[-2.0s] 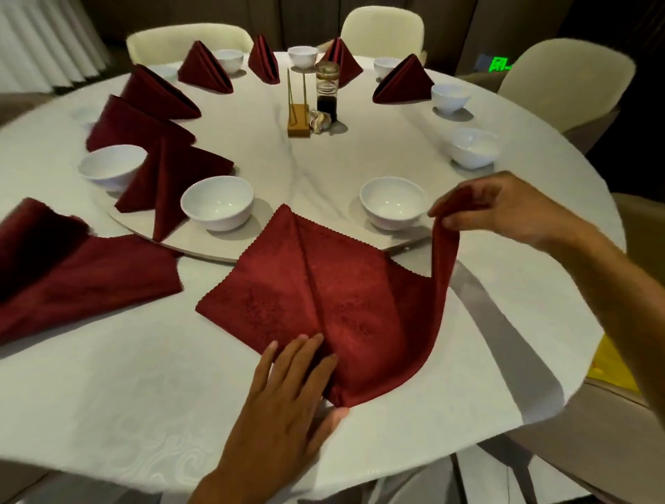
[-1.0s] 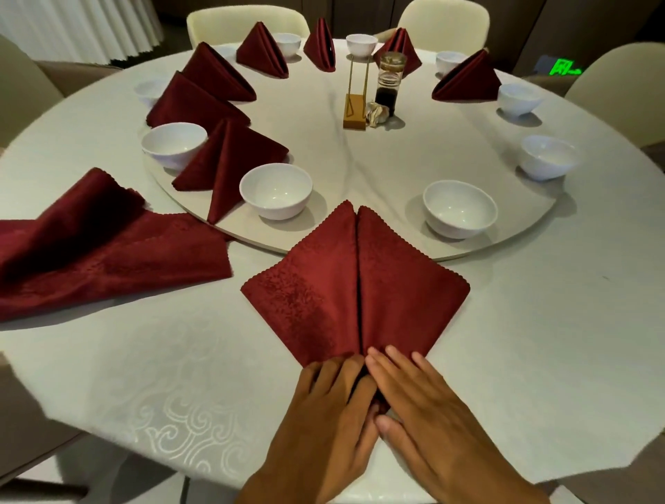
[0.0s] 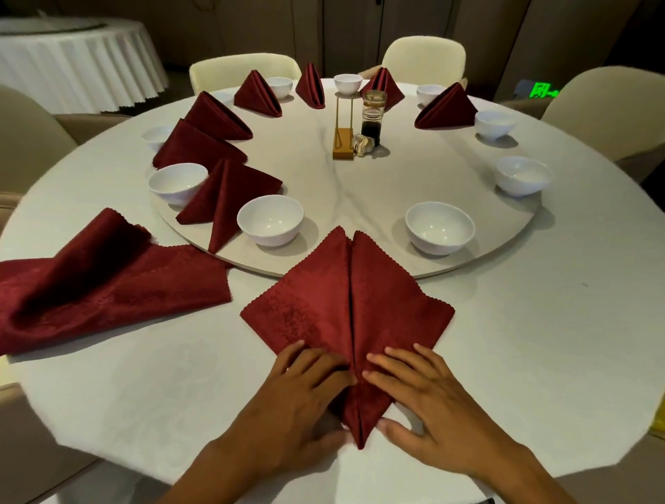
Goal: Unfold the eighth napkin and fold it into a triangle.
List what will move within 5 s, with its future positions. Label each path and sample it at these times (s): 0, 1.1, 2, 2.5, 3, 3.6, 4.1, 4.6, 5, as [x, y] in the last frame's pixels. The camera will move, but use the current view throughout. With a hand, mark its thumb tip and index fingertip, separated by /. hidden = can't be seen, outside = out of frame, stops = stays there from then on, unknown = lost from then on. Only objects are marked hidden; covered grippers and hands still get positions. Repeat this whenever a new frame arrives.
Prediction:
dark red cloth napkin: [351, 317] [365, 397] [375, 409] [367, 410] [359, 356] [362, 404] [378, 361] [387, 363] [392, 368]
left hand: [349, 435]/[361, 387] [348, 305]/[360, 307] [364, 327]/[369, 293] [348, 322]/[344, 292] [314, 296]/[318, 290] [293, 425]/[311, 408] [278, 395]/[295, 371] [383, 360]/[387, 323] [385, 367]/[388, 326]
right hand: [376, 415]/[364, 370] [417, 342]/[403, 340] [370, 309]/[365, 288] [443, 348]/[441, 318] [388, 281]/[389, 280] [439, 433]/[418, 420] [374, 408]/[378, 355] [395, 359]/[395, 318] [411, 342]/[427, 304]

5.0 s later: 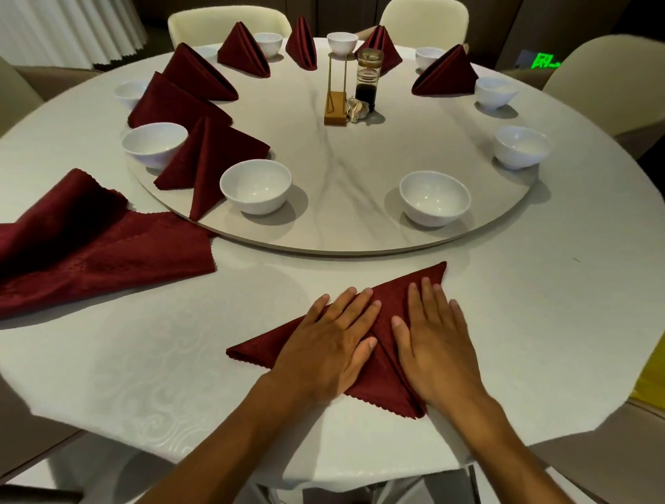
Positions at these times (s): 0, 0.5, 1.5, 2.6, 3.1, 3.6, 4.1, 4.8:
dark red cloth napkin: [379, 341] [378, 335] [381, 352] [383, 343] [376, 356] [394, 360] [389, 339] [386, 237]
left hand: [373, 339]/[378, 299] [366, 303]/[359, 299] [359, 318]/[362, 288] [333, 356]/[336, 319] [360, 343]/[353, 333] [352, 362]/[352, 279] [356, 364]/[355, 312] [342, 268]/[341, 235]
right hand: [401, 315]/[418, 277] [383, 369]/[399, 346] [386, 314]/[383, 307] [445, 360]/[448, 314] [392, 346]/[393, 341] [390, 332]/[366, 315] [364, 353]/[359, 307] [384, 216]/[404, 218]

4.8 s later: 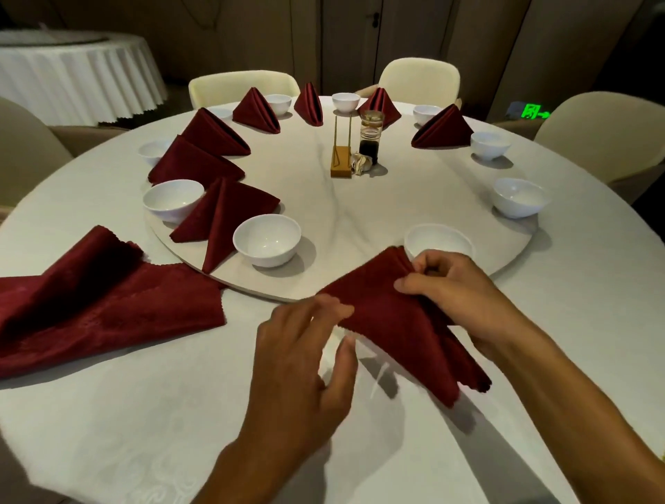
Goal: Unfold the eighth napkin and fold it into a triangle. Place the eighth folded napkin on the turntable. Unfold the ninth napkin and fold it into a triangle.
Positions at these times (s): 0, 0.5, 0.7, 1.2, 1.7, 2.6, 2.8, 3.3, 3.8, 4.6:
dark red cloth napkin: [400, 317] [354, 245] [357, 247] [355, 230] [218, 218] stops
dark red cloth napkin: [161, 306] [161, 306] [161, 306] [161, 306] [161, 306] [161, 306] [149, 320] [214, 361] [216, 386] [228, 419]
crumpled dark red napkin: [73, 281] [73, 281] [73, 281] [73, 281] [73, 281] [73, 281] [47, 312] [67, 351] [78, 387] [76, 376]
left hand: [353, 331]/[352, 297] [356, 282]/[346, 267] [365, 288]/[346, 266] [359, 283]/[350, 248] [351, 317]/[340, 276] [175, 312]/[174, 296] [136, 350]/[145, 348] [174, 367]/[174, 350] [162, 458]/[128, 477] [234, 394]/[246, 334]
right hand: [393, 275]/[413, 278] [347, 261]/[372, 255] [362, 268]/[375, 265] [373, 273]/[386, 264] [378, 336]/[381, 328] [375, 319]/[389, 286] [343, 341]/[351, 311] [270, 340]/[276, 318] [279, 352]/[290, 333] [287, 454]/[291, 459]

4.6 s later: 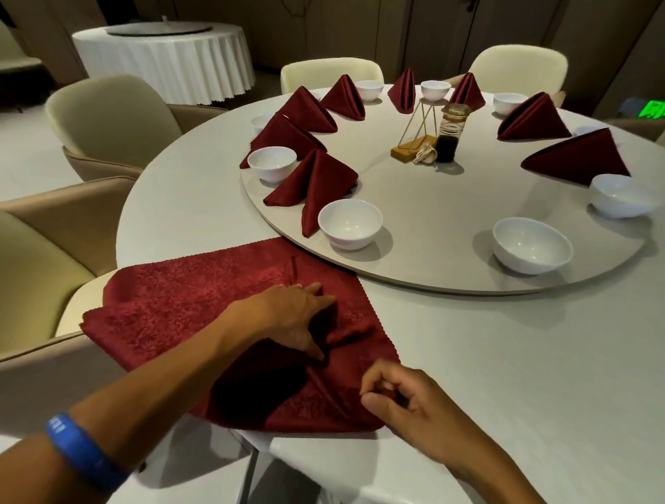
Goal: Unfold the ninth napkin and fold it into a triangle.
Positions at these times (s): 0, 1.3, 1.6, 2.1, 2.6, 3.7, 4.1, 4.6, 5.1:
dark red cloth napkin: [296, 369] [323, 363] [326, 359] [382, 392] [392, 406] [421, 359] [420, 319] [425, 354] [410, 362]
crumpled dark red napkin: [197, 301] [164, 299] [166, 245] [192, 259] stops
left hand: [311, 344]/[324, 297] [267, 315]/[246, 295] [223, 277]/[221, 259] [329, 345]/[330, 319] [333, 327]/[324, 300] [344, 451]/[348, 421] [350, 287]/[344, 280] [352, 439]/[375, 430] [352, 294]/[342, 284]
right hand: [363, 398]/[366, 402] [404, 389]/[378, 346] [482, 436]/[458, 413] [520, 357]/[489, 345] [444, 327]/[453, 318] outside/[496, 483] [556, 319]/[552, 313] [561, 465]/[535, 446] [428, 283]/[441, 262]

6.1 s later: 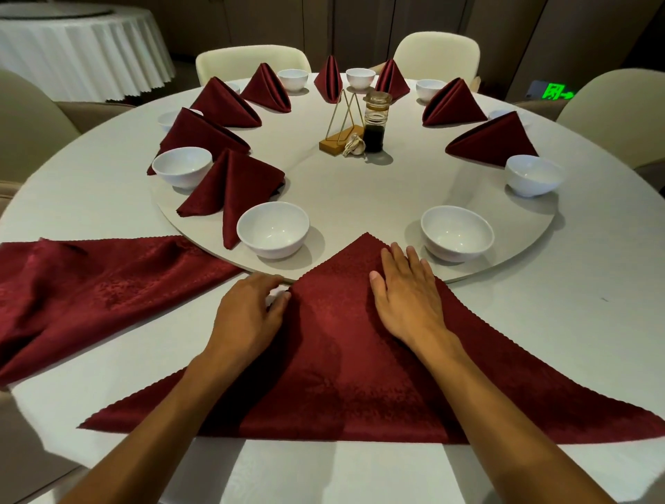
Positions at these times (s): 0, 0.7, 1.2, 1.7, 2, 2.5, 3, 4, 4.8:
dark red cloth napkin: [359, 358] [359, 356] [367, 362] [371, 363] [386, 351] [422, 348] [416, 351] [396, 347] [400, 343]
left hand: [285, 290]/[291, 283] [387, 437]/[380, 393] [123, 444]/[119, 373] [170, 318]/[179, 305] [313, 230]/[315, 232] [366, 239]/[359, 216] [281, 304]/[282, 291] [323, 405]/[315, 349] [378, 427]/[363, 376]
right hand: [376, 269]/[386, 243] [532, 410]/[541, 365] [393, 422]/[405, 393] [310, 449]/[326, 424] [322, 449]/[339, 402] [381, 416]/[375, 418] [384, 410]/[379, 414] [387, 422]/[393, 427] [398, 460]/[383, 431]

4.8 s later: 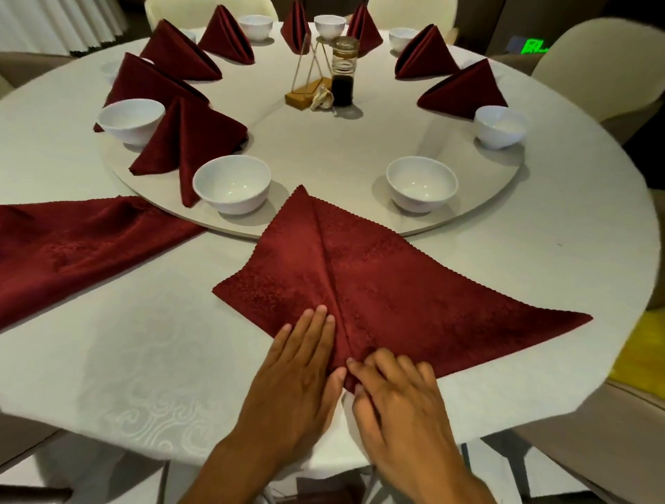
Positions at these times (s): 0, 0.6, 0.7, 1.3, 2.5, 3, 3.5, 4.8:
dark red cloth napkin: [364, 291] [362, 299] [361, 302] [324, 279] [326, 278] [335, 260] [344, 349] [348, 378]
left hand: [342, 369]/[329, 325] [341, 391]/[323, 314] [342, 392]/[326, 317] [350, 384]/[337, 353] [320, 388]/[339, 334] [318, 184]/[335, 177] [336, 264]/[338, 270] [346, 294]/[353, 257]
right hand: [359, 396]/[347, 373] [516, 243]/[509, 231] [449, 214]/[440, 197] [324, 199]/[317, 179] [358, 367]/[339, 323] [432, 250]/[414, 235] [402, 313]/[394, 311] [354, 261]/[352, 244]

